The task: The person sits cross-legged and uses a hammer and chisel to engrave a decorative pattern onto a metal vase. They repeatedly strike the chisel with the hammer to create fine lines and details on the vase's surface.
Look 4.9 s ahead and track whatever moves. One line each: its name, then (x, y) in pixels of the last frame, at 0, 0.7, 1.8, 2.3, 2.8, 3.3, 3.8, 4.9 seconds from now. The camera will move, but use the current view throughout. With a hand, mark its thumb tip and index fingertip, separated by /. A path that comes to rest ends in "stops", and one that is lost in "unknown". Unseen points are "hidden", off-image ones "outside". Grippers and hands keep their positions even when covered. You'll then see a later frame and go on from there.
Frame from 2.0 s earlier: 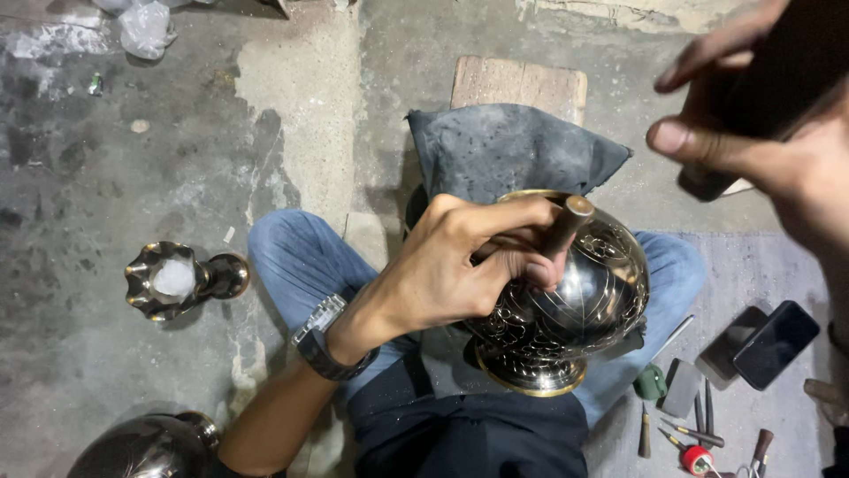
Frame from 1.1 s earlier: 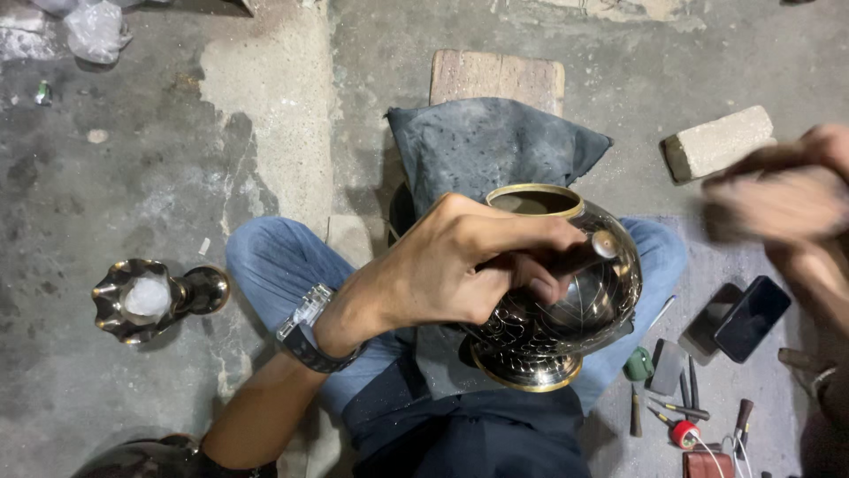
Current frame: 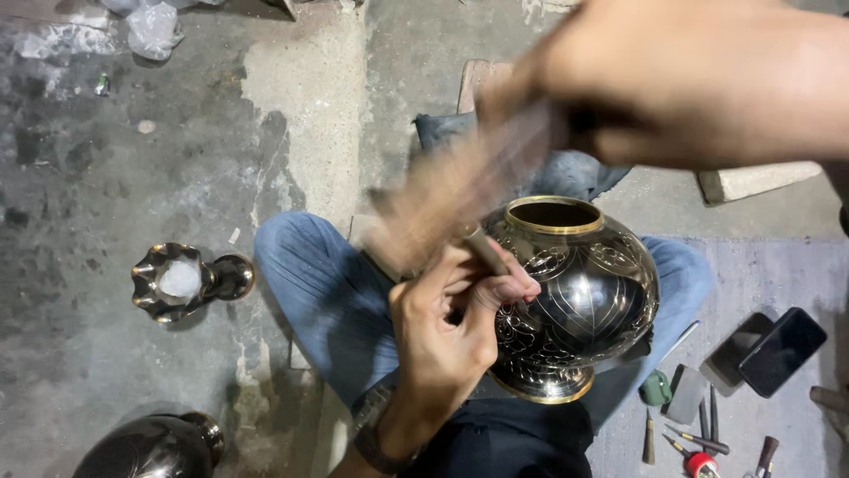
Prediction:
metal engraving chisel: (491, 259) (512, 240) (569, 250) (614, 301) (620, 346) (550, 261) (570, 269) (514, 258)
wooden striking stick: (464, 186) (518, 102) (611, 156) (817, 237) (799, 298) (830, 198) (647, 191) (546, 126)
left hand: (509, 268)/(510, 271) (537, 262)/(528, 253) (554, 273)/(567, 262) (541, 302)/(604, 289) (555, 340)/(620, 321) (533, 277)/(564, 252) (549, 275)/(574, 251) (539, 279)/(535, 276)
right hand: (569, 127)/(461, 101) (596, 143)/(576, 97) (697, 187)/(624, 144) (784, 222)/(784, 195) (740, 293)/(728, 248) (719, 214)/(743, 177) (649, 176)/(631, 124) (602, 138)/(550, 74)

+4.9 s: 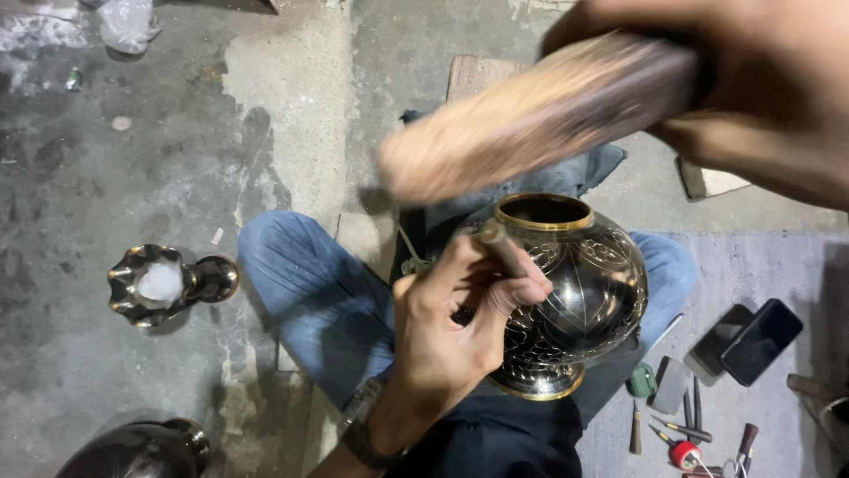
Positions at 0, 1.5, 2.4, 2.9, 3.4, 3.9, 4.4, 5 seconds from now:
metal engraving chisel: (505, 254) (644, 350) (548, 270) (590, 273) (553, 267) (594, 289) (554, 270) (575, 291)
wooden striking stick: (537, 117) (824, 307) (802, 93) (751, 210) (727, 105) (634, 224) (823, 84) (601, 227)
left hand: (531, 275)/(527, 272) (575, 343)/(659, 346) (543, 286)/(560, 272) (549, 293)/(573, 279) (536, 289)/(558, 266) (557, 292)/(592, 275) (546, 288)/(561, 283) (548, 296)/(569, 284)
right hand: (595, 130)/(541, 63) (731, 279)/(747, 242) (707, 109)/(718, 77) (683, 224)/(642, 183) (712, 175)/(669, 127) (689, 221)/(648, 172) (665, 106)/(687, 63) (686, 205)/(629, 166)

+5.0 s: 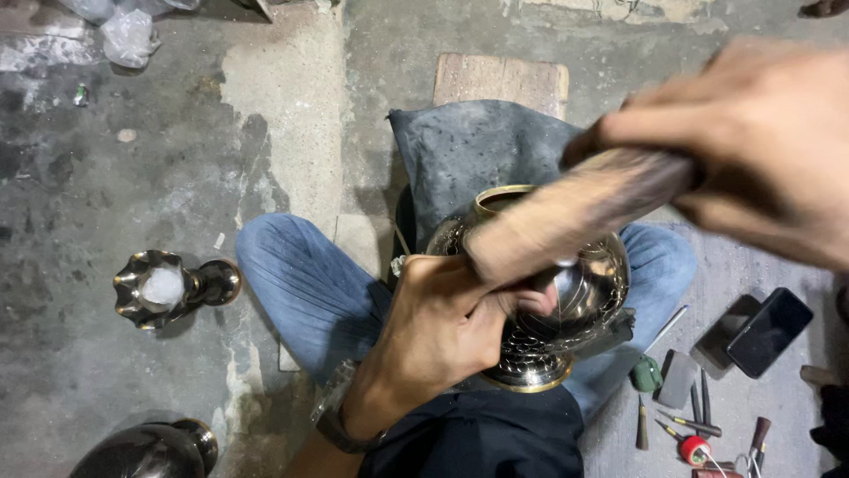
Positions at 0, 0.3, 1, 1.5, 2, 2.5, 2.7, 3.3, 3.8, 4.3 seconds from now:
metal engraving chisel: (544, 275) (529, 269) (470, 306) (453, 328) (432, 330) (504, 286) (519, 294) (570, 290) (630, 352) (572, 307)
wooden striking stick: (577, 212) (673, 93) (389, 292) (327, 323) (537, 211) (624, 141) (563, 201) (644, 218) (748, 301) (703, 236)
left hand: (518, 281)/(538, 268) (515, 287)/(533, 269) (492, 316)/(493, 305) (500, 332)/(495, 332) (469, 336)/(464, 319) (523, 300)/(520, 280) (526, 304)/(525, 289) (535, 298)/(568, 272) (544, 333)/(621, 336) (519, 309)/(578, 284)
right hand: (659, 186)/(600, 150) (685, 169)/(608, 137) (490, 239)/(419, 177) (451, 219)/(442, 195) (669, 190)/(595, 146) (627, 159)/(613, 95) (646, 181)/(592, 135) (692, 227)/(662, 188) (741, 279)/(759, 259) (751, 236)/(728, 194)

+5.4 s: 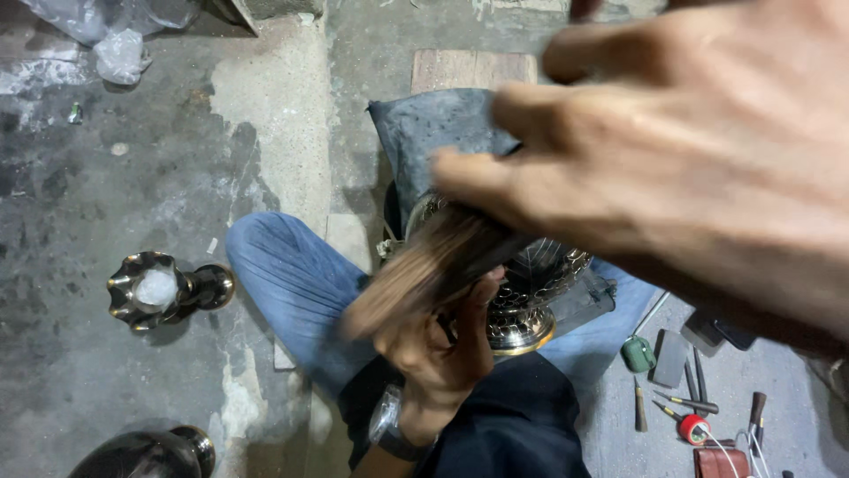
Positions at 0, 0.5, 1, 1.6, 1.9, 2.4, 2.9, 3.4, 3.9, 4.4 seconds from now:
metal engraving chisel: hidden hidden (478, 242) (559, 254) (617, 287) (652, 341) (567, 281) (570, 275) (548, 286) (489, 303)
wooden striking stick: (431, 266) (421, 235) (472, 101) (690, 153) outside (730, 340) (807, 308) (706, 218) (634, 230) (641, 243)
left hand: (486, 276)/(480, 268) (484, 265)/(495, 260) (494, 247)/(490, 235) (527, 271)/(553, 241) (564, 295)/(613, 275) (545, 324)/(666, 331) (552, 292)/(595, 266) (523, 295)/(562, 264) (523, 297)/(558, 274) (493, 303)/(516, 294)
right hand: (553, 158)/(465, 147) (518, 183)/(474, 120) (517, 86)/(465, 11) (683, 166)/(644, 102) (743, 199)/(757, 174) (685, 267)/(731, 270) (705, 280)/(732, 290) (760, 223)/(732, 176) (707, 245)/(690, 179) (744, 243)/(695, 163)

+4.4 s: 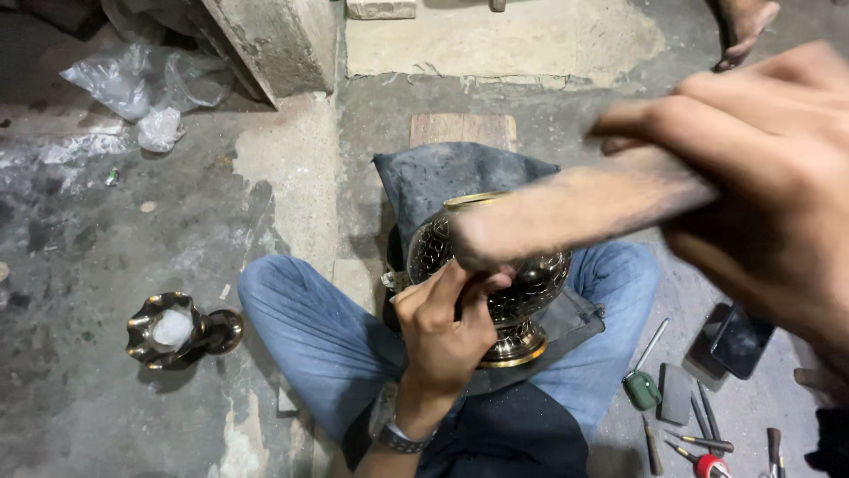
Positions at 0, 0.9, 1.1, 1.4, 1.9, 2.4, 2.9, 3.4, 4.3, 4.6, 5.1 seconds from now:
metal engraving chisel: (475, 270) (479, 247) (480, 243) (492, 254) (530, 252) (571, 289) (508, 274) (533, 262) (489, 271) (474, 274) (502, 270)
wooden striking stick: (584, 206) (594, 172) (645, 131) (562, 206) (671, 208) (652, 278) (765, 277) (773, 178) (497, 268) (520, 222) (544, 249)
left hand: (479, 272)/(495, 258) (478, 261)/(484, 234) (479, 257)/(484, 233) (479, 259)/(489, 237) (499, 271)/(527, 247) (516, 290)/(576, 283) (473, 283)/(523, 263) (498, 273)/(537, 243) (477, 289)/(489, 274) (490, 280)/(473, 259) (484, 281)/(491, 269)
right hand: (657, 197)/(607, 139) (668, 187)/(608, 105) (709, 146)/(665, 73) (621, 168)/(613, 98) (645, 225)/(643, 156) (643, 262)/(647, 246) (676, 254)/(691, 259) (718, 196)/(750, 146) (603, 206)/(530, 169) (625, 216)/(575, 156) (640, 218)/(583, 166)

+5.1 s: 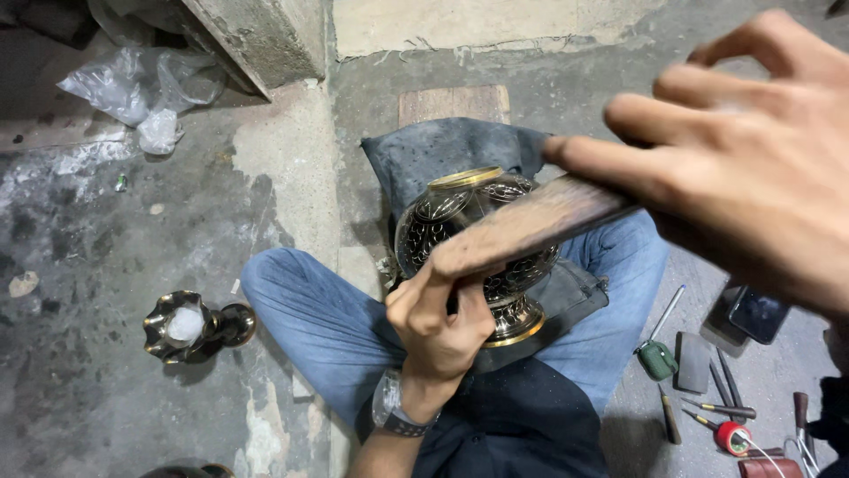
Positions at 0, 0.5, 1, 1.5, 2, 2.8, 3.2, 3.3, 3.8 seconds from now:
metal engraving chisel: (488, 251) (518, 245) (579, 249) (594, 285) (485, 96) (502, 175) (505, 202) (506, 204) (462, 133)
wooden striking stick: (531, 226) (647, 175) (754, 230) (656, 290) (698, 297) (674, 167) (706, 186) (716, 168) (615, 155)
round black engraved vase: (482, 252) (482, 252) (482, 252) (482, 252) (484, 242) (452, 217) stops
left hand: (472, 263)/(476, 251) (501, 250)/(513, 232) (527, 250)/(573, 239) (530, 254)/(610, 265) (481, 130)/(491, 108) (465, 199)/(496, 187) (464, 211)/(500, 210) (465, 211)/(503, 203) (449, 154)/(470, 124)
right hand: (634, 183)/(565, 131) (666, 174)/(632, 130) (674, 209)/(661, 200) (619, 254)/(640, 247) (607, 267)/(635, 258) (611, 174)/(630, 176) (638, 189)/(652, 180) (640, 196)/(652, 180) (586, 168)/(594, 131)

